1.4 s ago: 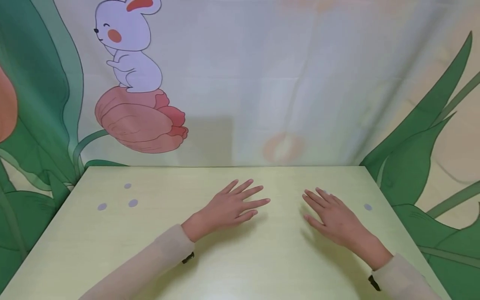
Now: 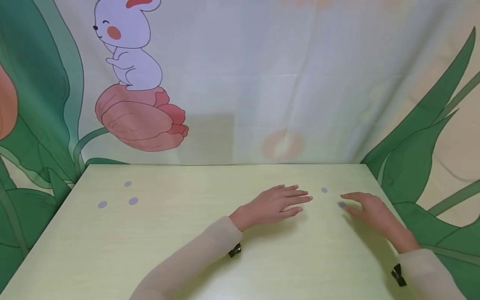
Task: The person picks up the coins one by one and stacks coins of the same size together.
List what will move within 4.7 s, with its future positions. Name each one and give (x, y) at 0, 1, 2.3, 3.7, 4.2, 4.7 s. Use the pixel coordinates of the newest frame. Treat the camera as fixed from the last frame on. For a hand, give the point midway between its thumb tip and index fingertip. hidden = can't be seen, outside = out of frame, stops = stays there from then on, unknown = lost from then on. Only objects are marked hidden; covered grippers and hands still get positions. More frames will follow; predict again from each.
left hand: (293, 199) (301, 196) (318, 190) stops

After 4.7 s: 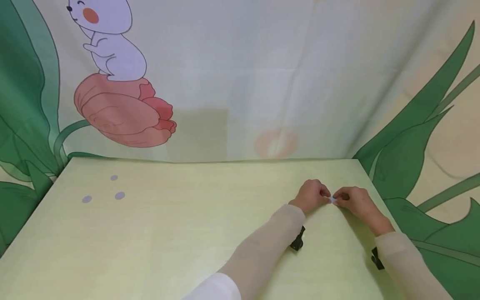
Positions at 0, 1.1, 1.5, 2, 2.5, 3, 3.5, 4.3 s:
large silver coin: (332, 200) (331, 201) (331, 201) (330, 201) (327, 202) (322, 201) (319, 201) (315, 200)
left hand: (315, 193) (314, 195) (314, 195) (314, 195) (311, 196) (306, 195) (304, 195) (300, 194)
right hand: (318, 195) (318, 196) (317, 196) (317, 196) (314, 197) (310, 196) (307, 195) (304, 194)

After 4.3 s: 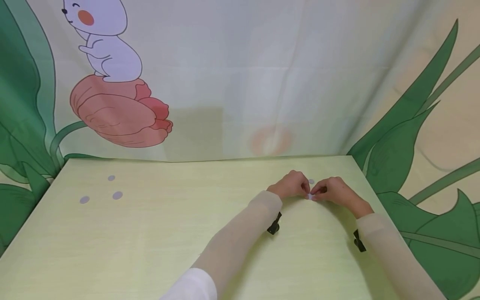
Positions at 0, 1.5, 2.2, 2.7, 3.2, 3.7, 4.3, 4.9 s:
large silver coin: (311, 197) (306, 196) (304, 196) (298, 195) (297, 196) (294, 194) (292, 195) (289, 195)
left hand: (296, 190) (292, 191) (290, 191) (285, 190) (283, 190) (280, 189) (280, 190) (276, 189)
right hand: (299, 191) (295, 191) (293, 190) (288, 190) (287, 189) (284, 189) stops

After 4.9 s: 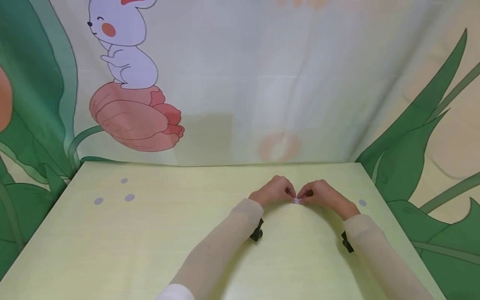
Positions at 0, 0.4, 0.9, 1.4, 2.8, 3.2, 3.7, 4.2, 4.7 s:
large silver coin: (296, 201) (296, 201) (295, 200) (293, 200) (283, 198) (279, 197) (276, 197) (274, 198) (270, 198)
left hand: (284, 194) (284, 194) (283, 195) (280, 194) (272, 192) (269, 192) (265, 192) (265, 192) (260, 192)
right hand: (288, 195) (287, 195) (286, 195) (283, 194) (275, 193) (271, 192) (267, 192) (266, 192) (262, 192)

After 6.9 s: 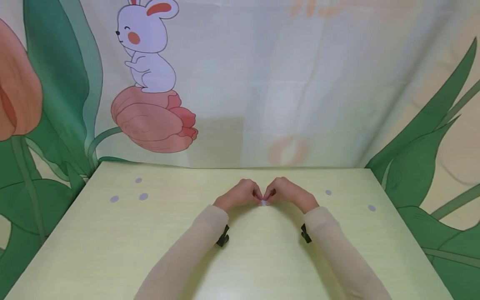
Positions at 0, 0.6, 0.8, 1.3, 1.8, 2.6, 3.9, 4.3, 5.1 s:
large silver coin: (263, 203) (264, 202) (264, 202) (260, 201) (254, 200) (249, 199) (235, 199) (234, 199) (227, 200)
left hand: (254, 197) (255, 197) (254, 197) (251, 196) (246, 195) (242, 194) (228, 194) (227, 194) (221, 195)
right hand: (257, 197) (257, 197) (257, 197) (254, 196) (249, 195) (245, 194) (232, 195) (230, 195) (224, 195)

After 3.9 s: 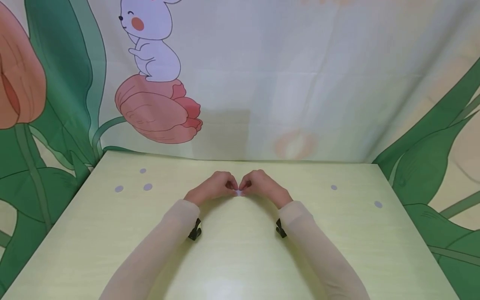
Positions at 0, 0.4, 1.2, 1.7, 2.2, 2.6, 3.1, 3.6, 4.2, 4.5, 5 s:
large silver coin: (239, 193) (237, 193) (231, 193) (229, 193) (229, 193) (229, 193) (225, 192) stops
left hand: (232, 187) (231, 188) (225, 188) (225, 188) (225, 188) (223, 188) (219, 187) (219, 187) (210, 181) (190, 178) (158, 182)
right hand: (236, 188) (234, 188) (228, 189) (227, 189) stops

